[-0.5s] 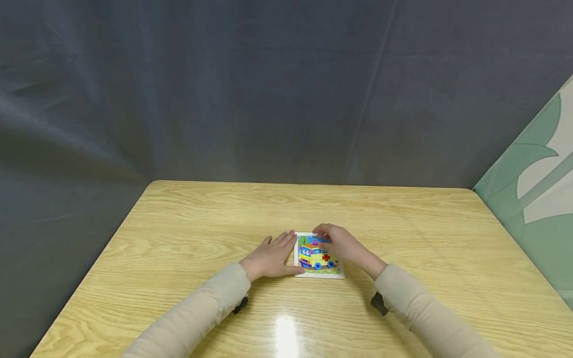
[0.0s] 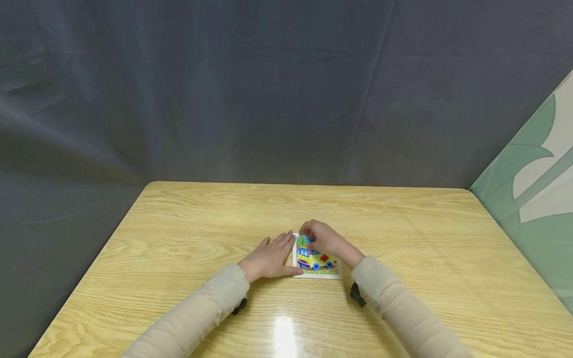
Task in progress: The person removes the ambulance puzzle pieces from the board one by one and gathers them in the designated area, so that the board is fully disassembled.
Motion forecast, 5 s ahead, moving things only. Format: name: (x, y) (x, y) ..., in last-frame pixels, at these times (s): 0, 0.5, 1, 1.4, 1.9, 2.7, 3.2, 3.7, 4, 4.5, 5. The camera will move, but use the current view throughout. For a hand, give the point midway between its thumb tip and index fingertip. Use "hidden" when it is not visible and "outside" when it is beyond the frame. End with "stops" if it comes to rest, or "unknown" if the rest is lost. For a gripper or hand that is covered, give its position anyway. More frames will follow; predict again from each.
green tree corner puzzle piece: (303, 241) (303, 241) (302, 242) (302, 241) (303, 240) (304, 239) (305, 235) (334, 210) (345, 209) (351, 219) (351, 220)
right hand: (310, 241) (310, 243) (308, 244) (308, 245) (309, 245) (310, 237) (314, 231) (343, 206) (354, 205) (361, 215) (362, 217)

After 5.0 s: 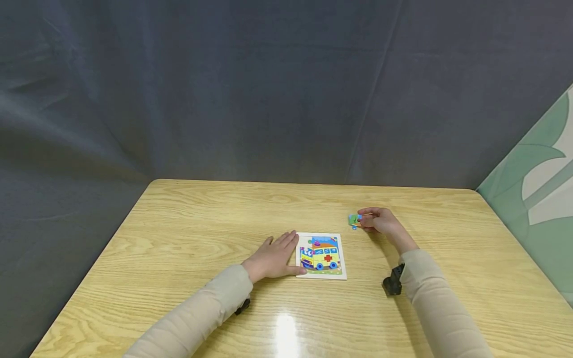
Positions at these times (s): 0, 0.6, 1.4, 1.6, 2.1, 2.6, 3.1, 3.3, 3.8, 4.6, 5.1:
right hand: (366, 217) (368, 219) (325, 235) (321, 239) (318, 244) (319, 244) (321, 242) (321, 242) (323, 239) (329, 241) (329, 239)

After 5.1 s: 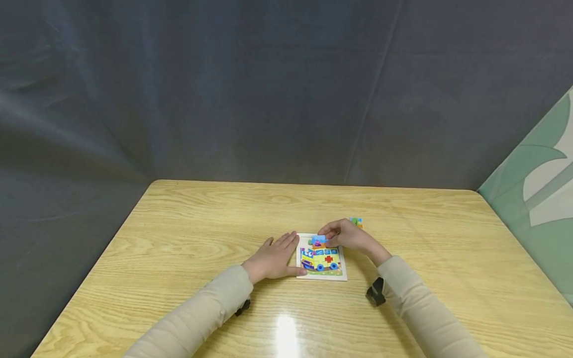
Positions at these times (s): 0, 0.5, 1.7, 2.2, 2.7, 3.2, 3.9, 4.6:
blue puzzle piece with pink siren: (319, 240) (318, 237) (376, 216) (377, 222) stops
right hand: (328, 240) (331, 235) (388, 215) (392, 221) (393, 222) (392, 224) (390, 222) (343, 240)

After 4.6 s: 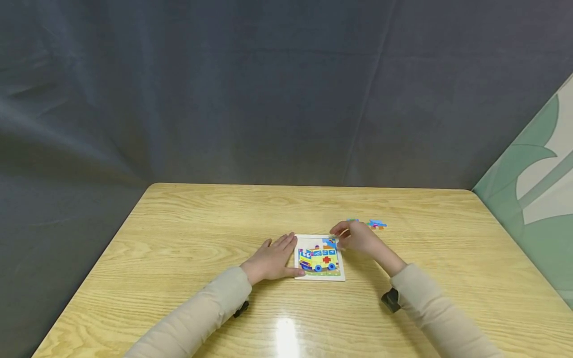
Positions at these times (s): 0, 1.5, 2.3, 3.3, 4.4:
blue and orange corner puzzle piece: (329, 244) (329, 243) (330, 244) (332, 240) (368, 218)
right hand: (341, 240) (333, 246) (334, 246) (341, 239) (375, 216)

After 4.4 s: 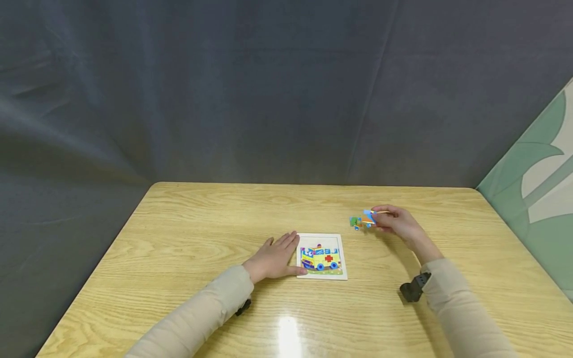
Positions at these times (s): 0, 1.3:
blue and orange corner puzzle piece: (370, 217) (400, 222)
right hand: (377, 215) (411, 219)

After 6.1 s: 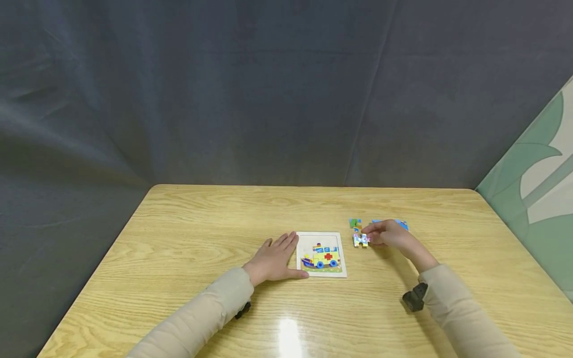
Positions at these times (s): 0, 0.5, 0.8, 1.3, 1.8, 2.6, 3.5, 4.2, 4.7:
yellow puzzle piece with blue window: (319, 253) (319, 253) (319, 253) (319, 253) (319, 253) (320, 252) (320, 251) (323, 251) (336, 244)
right hand: (372, 238) (371, 239) (372, 239) (366, 234) (340, 244) (328, 254) (328, 251) (330, 247) (346, 240)

